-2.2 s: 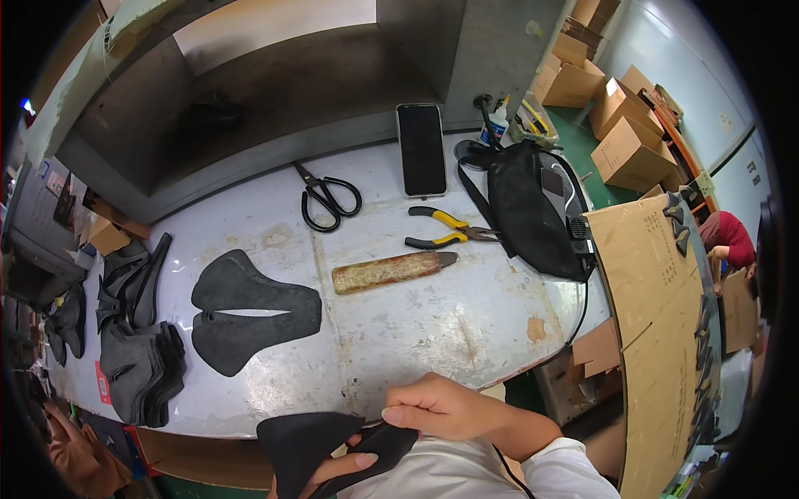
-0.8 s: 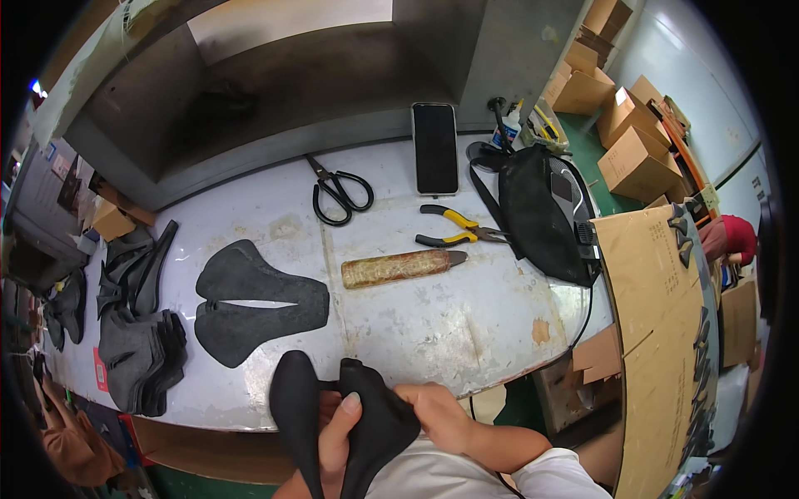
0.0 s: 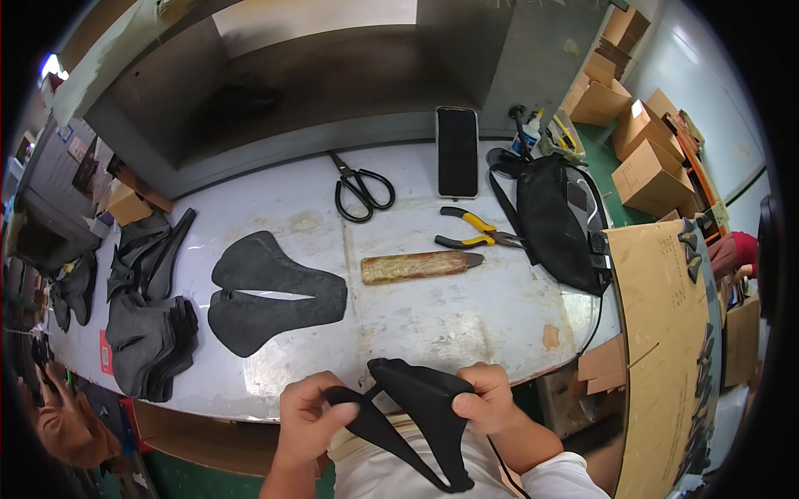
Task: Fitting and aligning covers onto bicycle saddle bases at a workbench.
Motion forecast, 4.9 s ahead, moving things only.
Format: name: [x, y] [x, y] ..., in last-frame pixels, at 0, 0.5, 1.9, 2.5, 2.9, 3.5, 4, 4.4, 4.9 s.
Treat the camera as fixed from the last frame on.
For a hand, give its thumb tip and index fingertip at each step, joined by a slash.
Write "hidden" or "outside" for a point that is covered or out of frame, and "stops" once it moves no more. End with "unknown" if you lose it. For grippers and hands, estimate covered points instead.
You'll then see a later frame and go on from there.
black saddle with fitted cover: [415, 409] [424, 387] [399, 425] [406, 406] [410, 392] [444, 380] [353, 334] [230, 406] hidden
left hand: [342, 397]/[346, 394] [389, 395]/[376, 402] [367, 407]/[372, 420] [372, 388]/[380, 410] [398, 390]/[399, 385] [339, 384]/[363, 377] [336, 384]/[369, 410] [334, 385]/[352, 396] [359, 388]/[374, 410]
right hand: [456, 396]/[457, 402] [403, 424]/[402, 372] [406, 418]/[403, 362] [413, 401]/[422, 334] [422, 372]/[434, 318] [540, 323]/[472, 323] [421, 441]/[404, 385] [366, 471]/[342, 442] [592, 336]/[590, 331]

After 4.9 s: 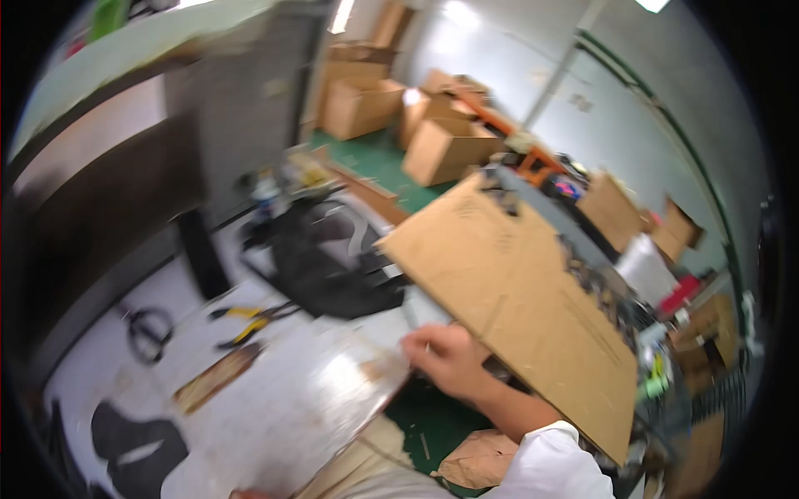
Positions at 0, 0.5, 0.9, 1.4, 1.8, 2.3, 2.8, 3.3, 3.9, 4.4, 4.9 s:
dark gray split saddle base: hidden [576, 254] [580, 249] [437, 206] [274, 473] outside [239, 485] stops
black split saddle cover: [135, 452] [135, 452] [135, 452] [135, 452] [135, 452] [135, 452] [129, 442] [137, 439] [130, 442] [102, 455] hidden
left hand: [234, 497]/outside [257, 458]/[270, 474] [263, 456]/[271, 473] [262, 460]/[275, 476] [189, 484]/[219, 475] [193, 495]/[211, 498] [186, 456]/[178, 455] [179, 439]/[177, 433] [184, 450]/[173, 446] unknown
right hand: [421, 348]/[416, 344] [583, 288]/[582, 287] [583, 258]/[578, 265] [480, 271]/[471, 266] [350, 435]/[338, 449] [460, 464]/outside [344, 455]/[313, 467] [215, 467]/[204, 448] [208, 457]/[182, 434] [208, 460]/[193, 440] [219, 465]/[201, 448]

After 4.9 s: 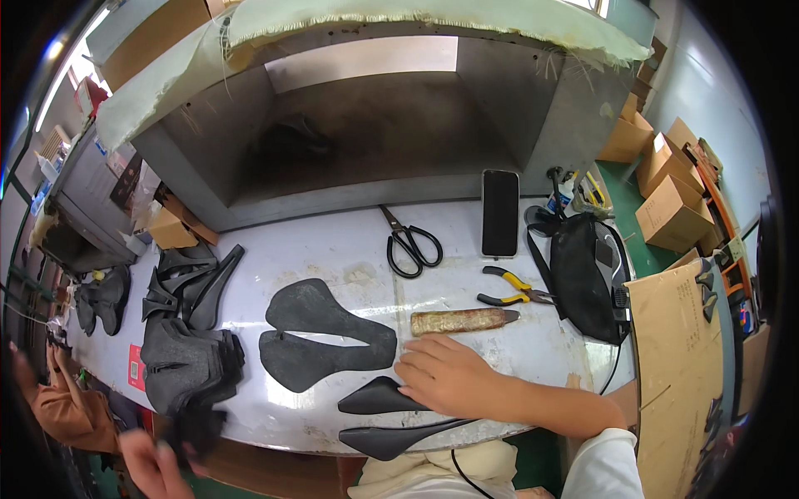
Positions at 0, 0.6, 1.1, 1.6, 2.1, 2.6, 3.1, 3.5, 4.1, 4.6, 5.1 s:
dark gray split saddle base: [397, 419] [397, 419] [397, 419] [411, 429] [406, 427] [402, 423] [388, 425] [439, 442] [453, 424] [515, 435] [546, 421]
black split saddle cover: [191, 432] [432, 467] [447, 466] [405, 419] [400, 418] [395, 415] [387, 414] [447, 439] [419, 451] [462, 453] [527, 444]
left hand: [165, 450]/[155, 441] outside/[438, 488] [385, 484]/[375, 459] [395, 454]/[352, 385] [382, 449]/[346, 383] [363, 447]/[334, 382] [341, 435]/[314, 418] [355, 486]/[351, 463] [422, 491]/[413, 472] [395, 453]/[402, 449] [428, 457]/[439, 449]
right hand: [408, 396]/[405, 374] [471, 497]/[485, 482] [553, 491]/[560, 478] [488, 412]/[498, 408] [480, 413]/[492, 410] [474, 414]/[487, 409] [478, 424]/[478, 421] [529, 386]/[444, 393] [483, 439]/[486, 416] [490, 434]/[485, 411] [468, 460]/[477, 435]

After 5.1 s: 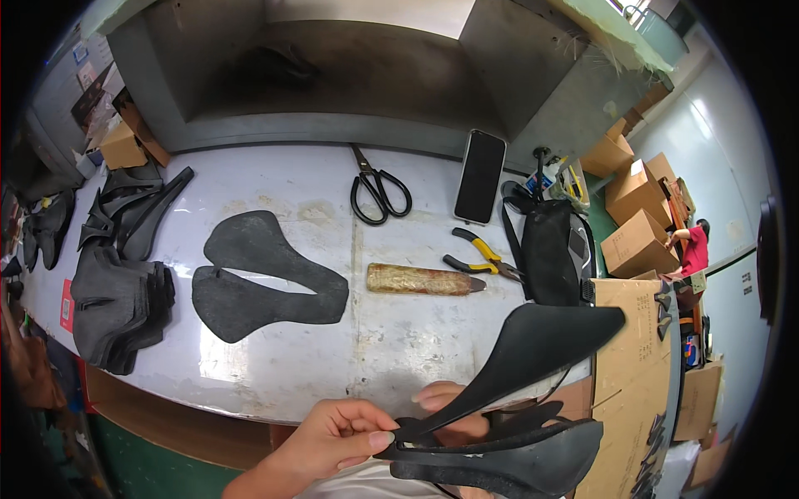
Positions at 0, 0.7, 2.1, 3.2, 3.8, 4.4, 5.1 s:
dark gray split saddle base: [518, 405] [528, 409] [497, 396] [435, 390] [438, 394] [413, 432] [423, 443]
black split saddle cover: [499, 430] [504, 438] [490, 401] [440, 384] [440, 386] [424, 448] [439, 453]
left hand: [384, 436]/[396, 427] [390, 450]/[400, 438] [379, 458]/[394, 429] [394, 391]/[364, 337] [396, 400]/[367, 351] [378, 439]/[379, 384] [391, 450]/[394, 389]
right hand: [429, 442]/[445, 415] [423, 451]/[428, 437] [421, 436]/[409, 423] [428, 418]/[391, 423] [425, 421]/[401, 416] [419, 430]/[429, 417] [427, 438]/[433, 426]

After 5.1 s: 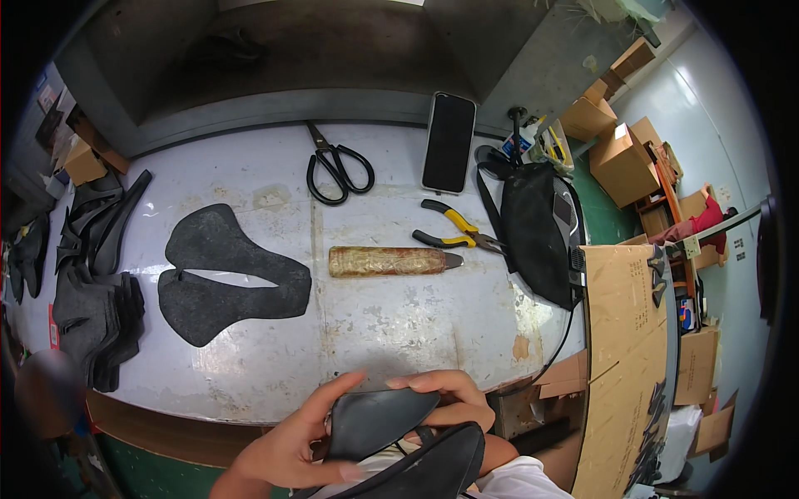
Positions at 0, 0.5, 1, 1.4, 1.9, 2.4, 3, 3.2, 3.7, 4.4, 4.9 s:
dark gray split saddle base: [399, 443] [375, 455] [376, 462] [389, 418] [391, 398] [375, 417] [381, 430] [401, 442] [397, 455] [403, 454] [398, 447]
black split saddle cover: [418, 452] [384, 483] [380, 491] [424, 443] [413, 379] [377, 403] [387, 417] [427, 426] [410, 447] [408, 454] [392, 457]
left hand: [365, 453]/[364, 385] [365, 457]/[387, 414] [378, 464]/[384, 434] [372, 443]/[351, 380] [390, 469]/[320, 377] [269, 452]/[277, 429] [372, 456]/[361, 371] [367, 454]/[372, 394] [379, 456]/[394, 414] [376, 454]/[392, 411] [365, 448]/[376, 408]
right hand: [405, 435]/[410, 423] [393, 454]/[402, 440] [390, 470]/[400, 442] [395, 429]/[428, 357] [400, 449]/[401, 436] [450, 360]/[428, 376] [379, 421]/[373, 417] [445, 402]/[422, 413] [398, 424]/[402, 414] [406, 426]/[405, 409] [380, 450]/[363, 422]

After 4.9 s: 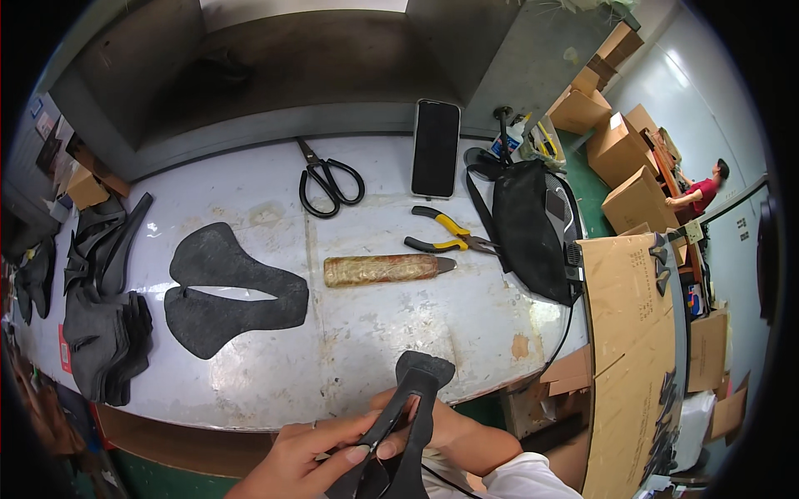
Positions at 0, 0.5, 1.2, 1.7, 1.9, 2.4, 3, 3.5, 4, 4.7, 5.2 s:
dark gray split saddle base: [395, 449] [396, 454] [401, 430] [403, 442] [403, 440] [383, 407] [361, 377] [328, 359] [302, 352] [361, 409] [287, 384]
black split saddle cover: [390, 459] [389, 464] [391, 438] [393, 452] [394, 455] [378, 403] [359, 371] [322, 354] [299, 346] [362, 409] [306, 381]
left hand: [362, 450]/[370, 411] [370, 460]/[378, 415] [356, 448]/[348, 408] [358, 456]/[355, 425] [362, 461]/[358, 425] [349, 433]/[316, 370] [340, 414]/[308, 365] [312, 406]/[261, 359] [292, 395]/[251, 349] [346, 460]/[316, 375] [304, 402]/[265, 364]
right hand: [378, 453]/[361, 426] [384, 445]/[388, 432] [384, 461]/[350, 440] [402, 427]/[352, 435] [399, 447]/[352, 440] [367, 457]/[339, 399] [364, 424]/[356, 424] [368, 431]/[397, 462] [382, 483]/[367, 435] [455, 439]/[427, 426] [371, 491]/[370, 474]

